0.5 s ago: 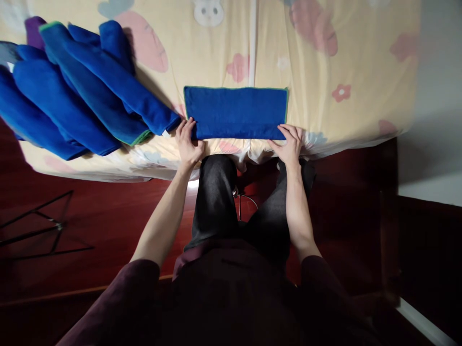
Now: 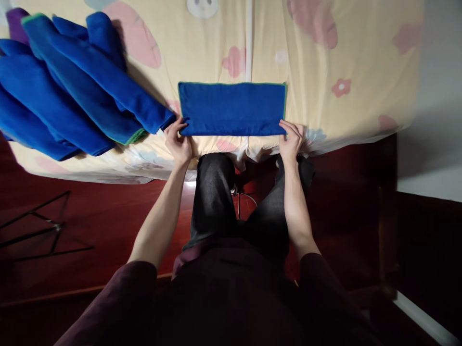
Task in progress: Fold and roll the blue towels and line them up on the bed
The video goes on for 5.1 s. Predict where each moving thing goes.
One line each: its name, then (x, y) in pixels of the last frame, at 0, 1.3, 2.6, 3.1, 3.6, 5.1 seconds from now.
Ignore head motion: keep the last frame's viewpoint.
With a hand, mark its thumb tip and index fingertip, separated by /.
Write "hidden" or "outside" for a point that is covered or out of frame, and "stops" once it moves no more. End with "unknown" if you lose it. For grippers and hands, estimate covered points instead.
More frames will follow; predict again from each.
blue towel with green trim: (232, 110) (231, 120) (233, 120) (231, 120) (231, 118) (232, 124)
left hand: (189, 132)/(187, 124) (179, 125)/(179, 125) (188, 133)/(189, 128) (197, 142)/(191, 125) (192, 132)/(190, 125) (185, 122)/(184, 121)
right hand: (284, 137)/(276, 122) (286, 123)/(282, 120) (282, 127)/(277, 121) (277, 137)/(275, 122) (278, 135)/(277, 119) (281, 116)/(286, 123)

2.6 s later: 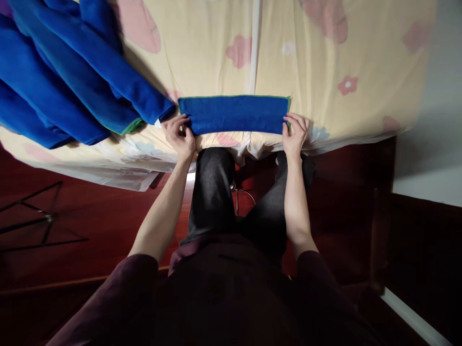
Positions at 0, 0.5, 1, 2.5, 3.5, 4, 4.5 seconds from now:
blue towel with green trim: (235, 113) (233, 113) (234, 111) (234, 117) (237, 117) (233, 117) (224, 63)
left hand: (188, 124)/(188, 120) (197, 134)/(191, 116) (192, 123)/(190, 116) (184, 113)/(183, 112) (200, 149)/(198, 144) (204, 108)/(202, 117) (207, 25)/(202, 37)
right hand: (285, 122)/(280, 117) (280, 132)/(279, 118) (281, 131)/(280, 115) (285, 111)/(290, 119) (291, 116)/(288, 107) (281, 122)/(275, 109) (258, 123)/(262, 100)

